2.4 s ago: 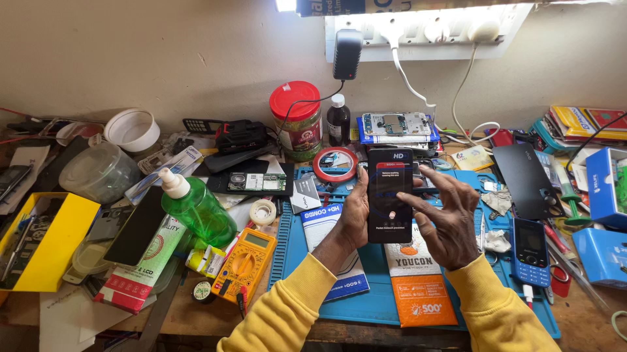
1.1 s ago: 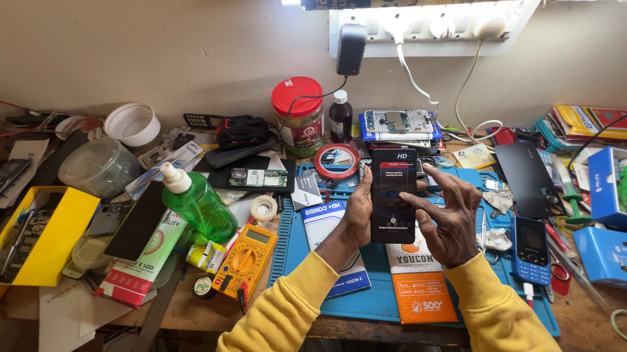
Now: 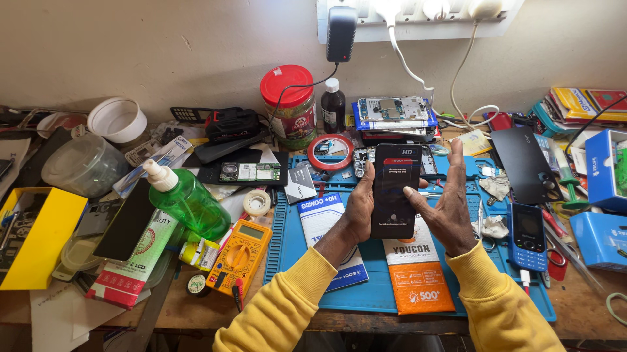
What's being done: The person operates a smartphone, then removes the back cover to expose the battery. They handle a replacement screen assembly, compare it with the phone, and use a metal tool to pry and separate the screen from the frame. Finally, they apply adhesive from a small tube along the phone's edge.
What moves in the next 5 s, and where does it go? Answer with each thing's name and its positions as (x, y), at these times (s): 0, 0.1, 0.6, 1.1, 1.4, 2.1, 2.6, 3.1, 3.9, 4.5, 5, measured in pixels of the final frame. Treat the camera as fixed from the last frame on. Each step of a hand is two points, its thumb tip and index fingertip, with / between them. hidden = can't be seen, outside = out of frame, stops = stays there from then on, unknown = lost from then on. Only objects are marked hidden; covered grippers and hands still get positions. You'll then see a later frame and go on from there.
smartphone body with yellow-edged battery: (395, 192) (395, 192) (384, 184) (387, 183) (387, 185) (388, 187) (392, 188) (395, 192) (389, 188) stops
replacement screen assembly: (395, 192) (395, 192) (384, 184) (387, 183) (387, 185) (388, 187) (392, 188) (395, 192) (389, 188) stops
left hand: (365, 163)/(413, 167) (366, 161)/(414, 168) (351, 157)/(400, 157) (355, 155)/(402, 159) (355, 156)/(407, 162) (355, 156)/(408, 160) (360, 160)/(411, 165) (366, 160)/(412, 167) (358, 159)/(407, 164) stops
right hand: (404, 193)/(457, 142) (405, 193)/(456, 143) (410, 219)/(400, 197) (400, 222)/(386, 202) (403, 220)/(387, 197) (417, 217)/(404, 192) (407, 218)/(391, 194) (411, 213)/(396, 188) (416, 219)/(401, 192) (409, 222)/(399, 200) (423, 212)/(415, 179)

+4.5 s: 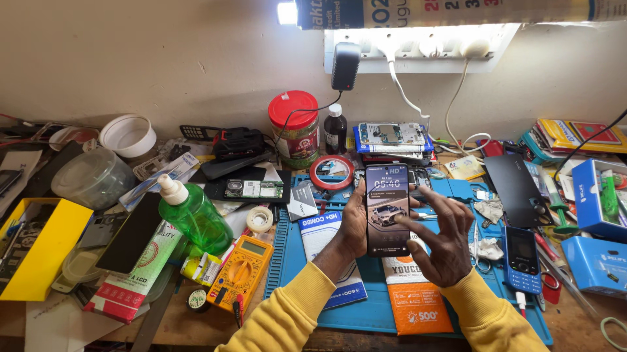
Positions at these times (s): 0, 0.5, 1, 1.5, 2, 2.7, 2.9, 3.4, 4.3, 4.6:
right hand: (408, 239)/(398, 218) (420, 229)/(413, 198) (411, 238)/(397, 216) (404, 243)/(391, 215) (401, 244)/(389, 216) (401, 243)/(389, 217) (400, 243)/(388, 218) (417, 234)/(409, 208) (435, 217)/(432, 194) (431, 216)/(437, 183)

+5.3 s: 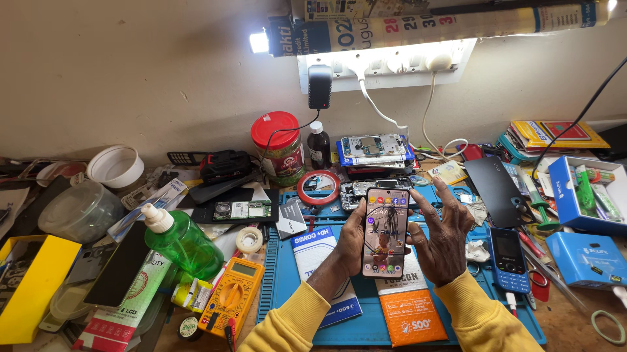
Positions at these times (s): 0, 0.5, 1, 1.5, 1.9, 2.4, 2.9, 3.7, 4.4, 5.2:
smartphone body with yellow-edged battery: (385, 233) (368, 216) (364, 215) (362, 214) (362, 214) (370, 218) (381, 225) (389, 234) (363, 213) (357, 210)
replacement screen assembly: (385, 233) (368, 216) (364, 215) (362, 214) (362, 214) (370, 218) (381, 225) (389, 234) (363, 213) (357, 210)
left hand: (361, 201)/(401, 204) (337, 189)/(382, 189) (333, 188)/(377, 188) (330, 189)/(373, 187) (330, 188)/(374, 186) (341, 190)/(386, 193) (354, 195)/(392, 198) (365, 200)/(400, 203) (330, 187)/(375, 186) (324, 185)/(368, 182)
right hand: (409, 224)/(413, 192) (396, 258)/(385, 245) (373, 275)/(356, 256) (376, 275)/(361, 257) (376, 275)/(360, 254) (389, 239)/(378, 214) (383, 240)/(372, 213) (387, 230)/(385, 196) (369, 276)/(355, 256) (384, 263)/(373, 247)

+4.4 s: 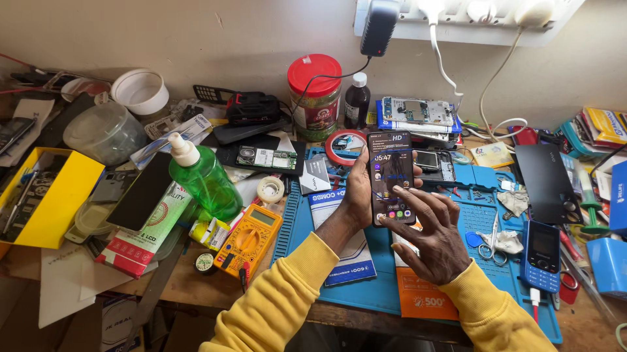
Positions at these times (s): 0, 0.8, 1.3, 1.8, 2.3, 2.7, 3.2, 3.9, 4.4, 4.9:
smartphone body with yellow-edged battery: (392, 179) (386, 175) (387, 177) (414, 200) (411, 199) (408, 197) (410, 200) (407, 213) stops
replacement screen assembly: (392, 179) (386, 175) (387, 177) (414, 200) (411, 199) (408, 197) (410, 200) (407, 213) stops
left hand: (361, 147)/(411, 152) (354, 143)/(404, 146) (356, 146)/(405, 148) (390, 162)/(440, 175) (385, 162)/(434, 175) (381, 162)/(428, 172) (406, 170)/(414, 169) (419, 190)/(415, 179) stops
right hand: (392, 244)/(379, 221) (412, 233)/(400, 216) (398, 249)/(385, 223) (457, 213)/(438, 194) (430, 234)/(416, 219) (454, 196)/(454, 181) (420, 212)/(412, 203) (431, 211)/(423, 208) stops

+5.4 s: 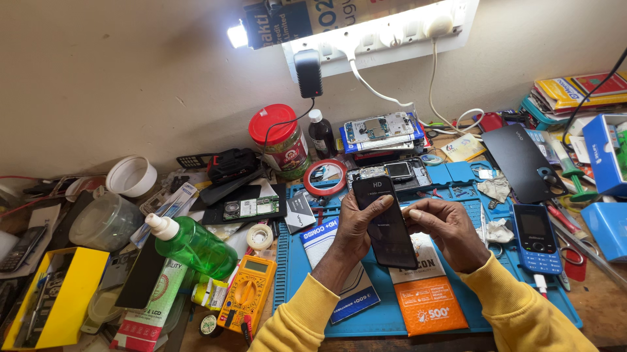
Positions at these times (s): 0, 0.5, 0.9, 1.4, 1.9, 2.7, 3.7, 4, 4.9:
smartphone body with yellow-edged battery: (385, 222) (387, 207) (388, 211) (403, 218) (404, 221) (360, 196) stops
replacement screen assembly: (385, 222) (388, 206) hidden hidden hidden hidden hidden hidden hidden
left hand: (389, 201)/(383, 188) (383, 193)/(351, 166) (361, 189)/(408, 194) (379, 194)/(420, 197) (384, 197)/(420, 198) (328, 183)/(364, 165) (334, 192)/(366, 173) stops
right hand: (416, 215)/(405, 213) (403, 217)/(397, 205) (418, 207)/(412, 191) (424, 206)/(420, 181) (427, 211)/(420, 183) (403, 224)/(401, 213) (397, 227)/(396, 219) stops

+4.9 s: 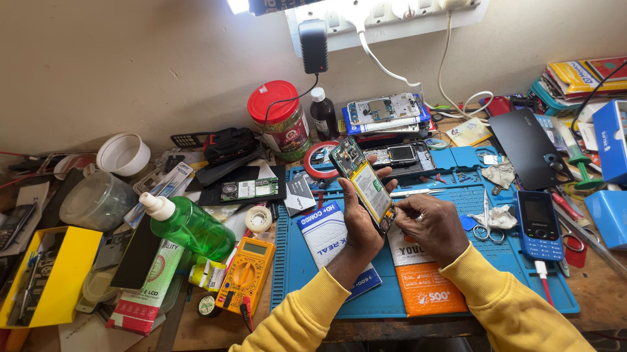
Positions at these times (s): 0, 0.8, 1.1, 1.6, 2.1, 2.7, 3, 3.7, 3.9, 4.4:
smartphone body with yellow-edged battery: (364, 186) (366, 185) (358, 183) (357, 183) (365, 181) (376, 171) (424, 139) (385, 286) stops
replacement screen assembly: hidden hidden hidden hidden hidden (352, 186) (316, 165) (320, 191) (337, 234) (353, 271)
left hand: (337, 180)/(370, 160) (339, 182)/(369, 159) (324, 173)/(360, 153) (320, 176)/(356, 154) (328, 180)/(368, 156) (325, 182)/(361, 161) (279, 163)/(319, 133) (273, 175)/(321, 155) (297, 214)/(335, 193) (335, 265)/(348, 235)
right hand: (397, 213)/(398, 206) (398, 214)/(397, 208) (399, 208)/(396, 203) (382, 226)/(397, 183) (379, 228)/(397, 179) (389, 219)/(412, 176) (436, 192)/(473, 154) (411, 302)/(454, 260) (406, 285)/(413, 251) (389, 298)/(380, 273)

